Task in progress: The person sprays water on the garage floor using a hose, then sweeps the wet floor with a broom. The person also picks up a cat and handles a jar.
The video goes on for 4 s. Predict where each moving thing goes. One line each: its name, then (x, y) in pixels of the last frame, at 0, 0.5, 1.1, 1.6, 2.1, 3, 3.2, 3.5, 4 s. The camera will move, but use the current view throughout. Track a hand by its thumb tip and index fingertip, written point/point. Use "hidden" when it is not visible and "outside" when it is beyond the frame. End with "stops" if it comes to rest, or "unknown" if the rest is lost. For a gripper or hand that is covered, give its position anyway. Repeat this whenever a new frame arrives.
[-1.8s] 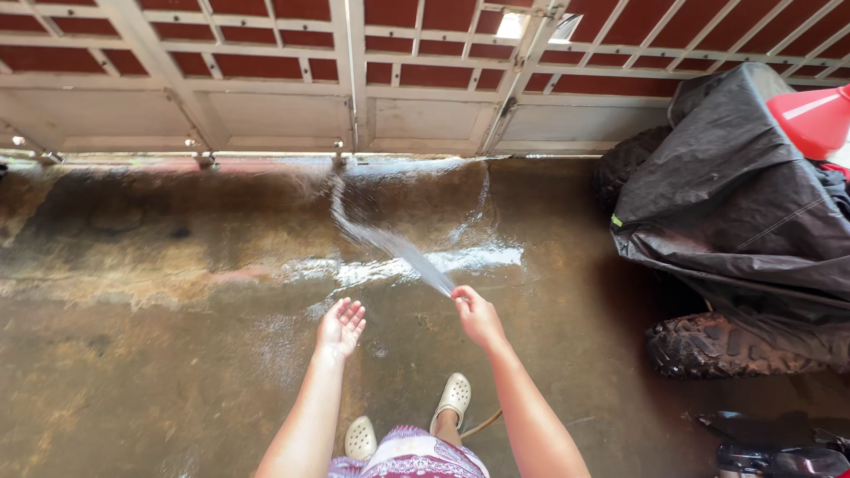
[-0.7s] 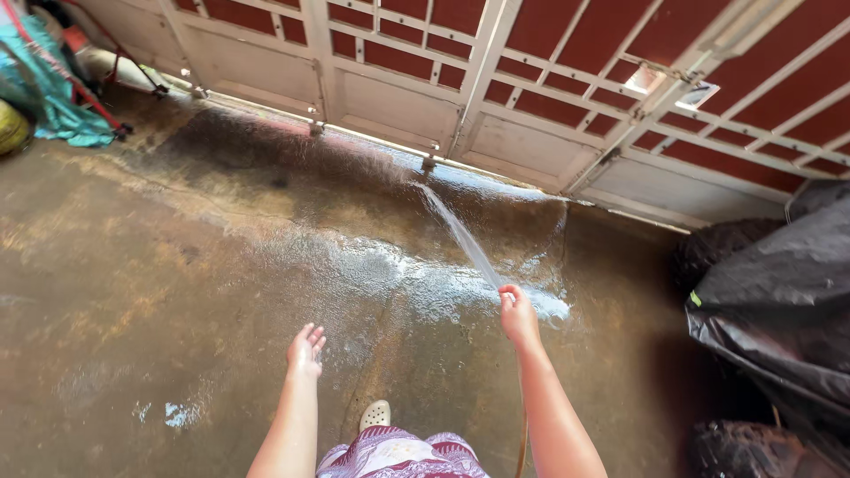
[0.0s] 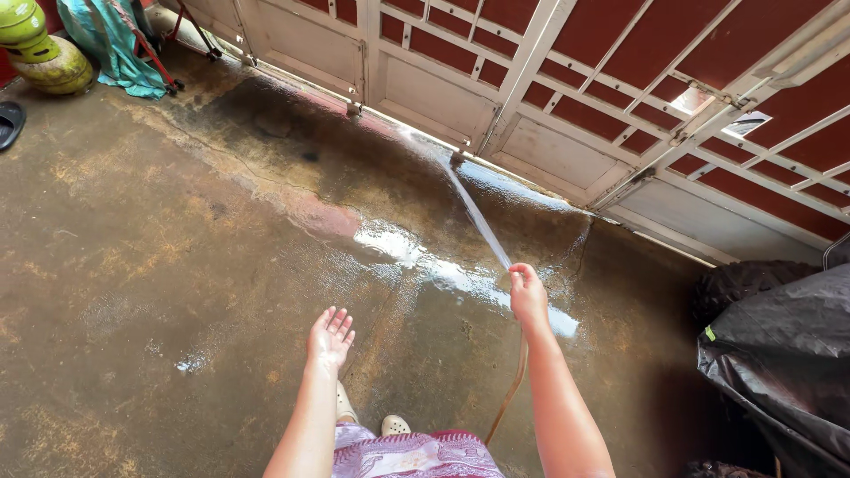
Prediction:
beige and green garden hose: (513, 388) (466, 366) (416, 342) (400, 326) (390, 315) (408, 332) (416, 345) (428, 366) (454, 382)
left hand: (327, 312)/(334, 307) (295, 300)/(303, 297) (262, 283)/(272, 280) (254, 280)/(264, 278) (251, 280)/(262, 277) (266, 279)/(275, 276) (277, 278)/(287, 275) (295, 274)/(305, 273) (331, 279)/(340, 278)
right hand: (514, 273)/(510, 273) (464, 260)/(460, 258) (410, 236)/(407, 235) (390, 222)/(388, 222) (379, 212)/(377, 211) (409, 230)/(408, 229) (421, 237)/(421, 236) (444, 254)/(443, 253) (475, 267)/(473, 266)

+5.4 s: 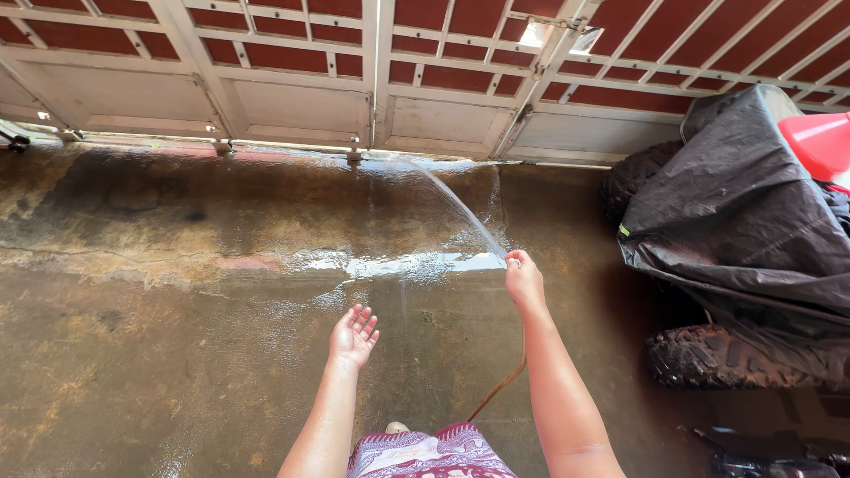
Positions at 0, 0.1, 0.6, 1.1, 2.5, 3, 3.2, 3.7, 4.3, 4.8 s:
beige and green garden hose: (505, 382) (507, 384) (519, 395) (530, 407) (411, 443) (312, 392) (275, 376) (249, 374) (226, 426) (248, 427)
left hand: (352, 311)/(359, 307) (353, 309)/(361, 305) (372, 296)/(380, 293) (386, 293)/(394, 291) (142, 466)/(157, 455) outside outside outside outside outside
right hand: (510, 259)/(507, 259) (516, 261)/(512, 261) (557, 273)/(552, 272) (569, 286)/(573, 277) (309, 318)/(309, 314) (239, 303)/(239, 303) (200, 286)/(200, 286) (147, 303)/(151, 299) (104, 411)/(103, 410) (127, 400)/(128, 399)

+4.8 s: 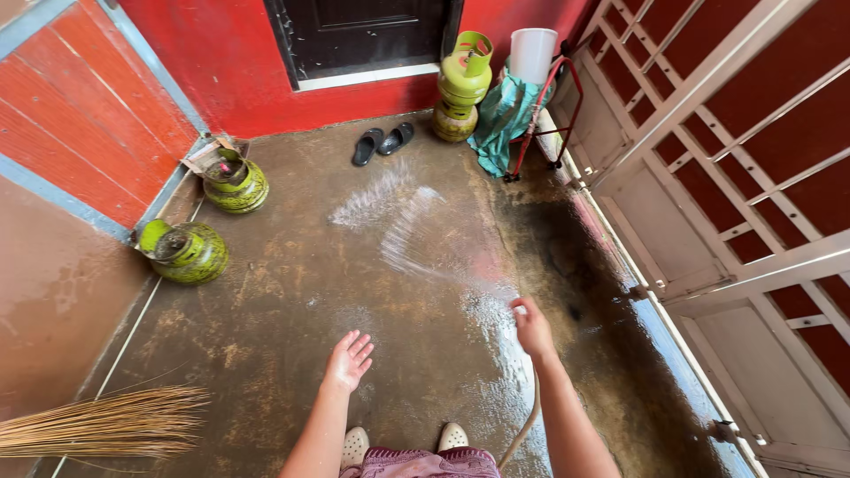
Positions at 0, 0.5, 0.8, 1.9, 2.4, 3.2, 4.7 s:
beige and green garden hose: (533, 414) (514, 435) (512, 444) (489, 435) (477, 415) (492, 428) (518, 319)
left hand: (352, 331)/(360, 328) (333, 334)/(343, 330) (329, 335)/(338, 332) (319, 338)/(329, 334) (322, 338)/(333, 334) (322, 340)/(332, 335) (375, 356)/(376, 347)
right hand: (513, 310)/(512, 309) (492, 333)/(485, 328) (476, 321)/(474, 320) (441, 311)/(439, 307) (447, 297)/(446, 295) (443, 305)/(442, 303) (429, 270)/(421, 269)

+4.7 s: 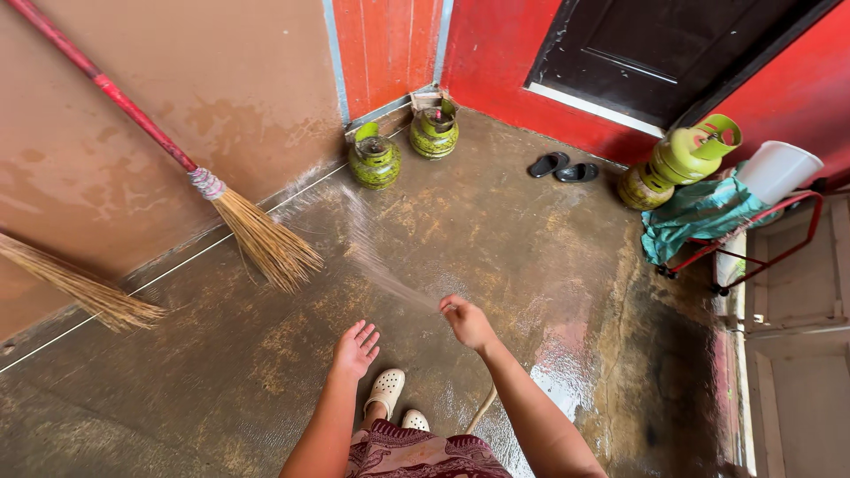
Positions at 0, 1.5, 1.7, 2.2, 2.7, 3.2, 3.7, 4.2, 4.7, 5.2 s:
beige and green garden hose: (483, 409) (306, 435) (311, 432) (311, 412) outside outside outside (17, 460) outside outside
left hand: (358, 322)/(365, 317) (363, 300)/(366, 306) (366, 296)/(369, 303) (427, 354)/(426, 360) outside outside outside outside outside outside
right hand: (454, 303)/(449, 297) (415, 356)/(416, 352) (418, 368)/(420, 366) (378, 374)/(386, 371) outside outside outside outside outside outside

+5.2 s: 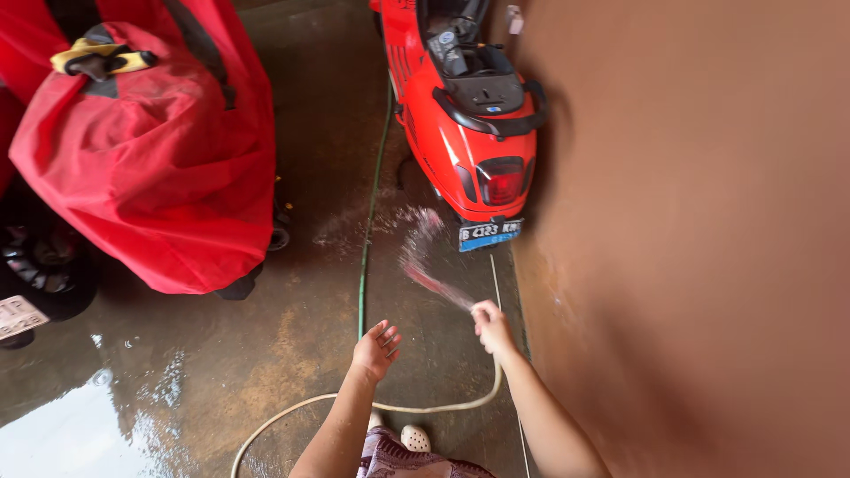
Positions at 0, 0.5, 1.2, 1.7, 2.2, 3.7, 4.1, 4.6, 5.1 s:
beige and green garden hose: (445, 408) (402, 320) (419, 228) (462, 149) (434, 109) (405, 27) (411, 17) (406, 16) (423, 20)
left hand: (381, 325)/(388, 320) (334, 252)/(342, 251) (343, 189)/(350, 189) (386, 123)/(391, 124) (373, 100)/(378, 103) (399, 19)/(397, 32) (399, 23)/(399, 31) (382, 10)/(382, 16) (403, 12)/(405, 18)
right hand: (478, 311)/(475, 312) (428, 219)/(427, 218) (422, 147)/(421, 148) (455, 79)/(456, 80) (437, 56)/(437, 57) (412, 13)/(414, 10) outside outside outside

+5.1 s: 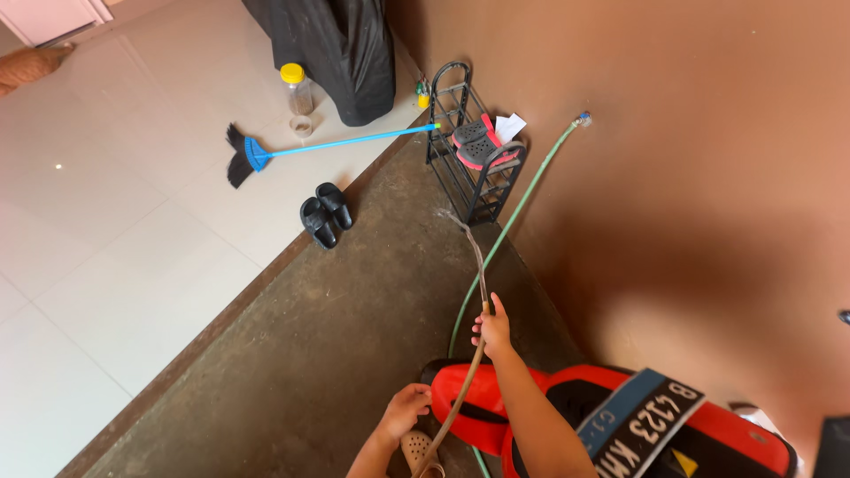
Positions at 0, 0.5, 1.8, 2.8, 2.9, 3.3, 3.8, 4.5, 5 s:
beige and green garden hose: (465, 385) (471, 345) (436, 336) (436, 328) (438, 332) (445, 317) (423, 270) (397, 214) (404, 221)
black shoe rack: (470, 149) (470, 149) (470, 149) (470, 149) (470, 149) (470, 149) (470, 149) (460, 127) (454, 128)
left hand: (426, 394)/(428, 394) (439, 348)/(438, 348) (387, 345)/(389, 345) (383, 331)/(387, 331) (387, 317)/(389, 318) (418, 254)/(418, 256) (435, 225)/(442, 239) (411, 178)/(414, 193) (414, 179)/(419, 193)
right hand: (483, 309)/(489, 292) (487, 280)/(484, 277) (457, 267)/(456, 264) (458, 272)/(457, 268) (460, 274)/(462, 271) (469, 269)/(470, 272) (446, 214)/(445, 223) (493, 191)/(498, 191) (490, 196)/(496, 193)

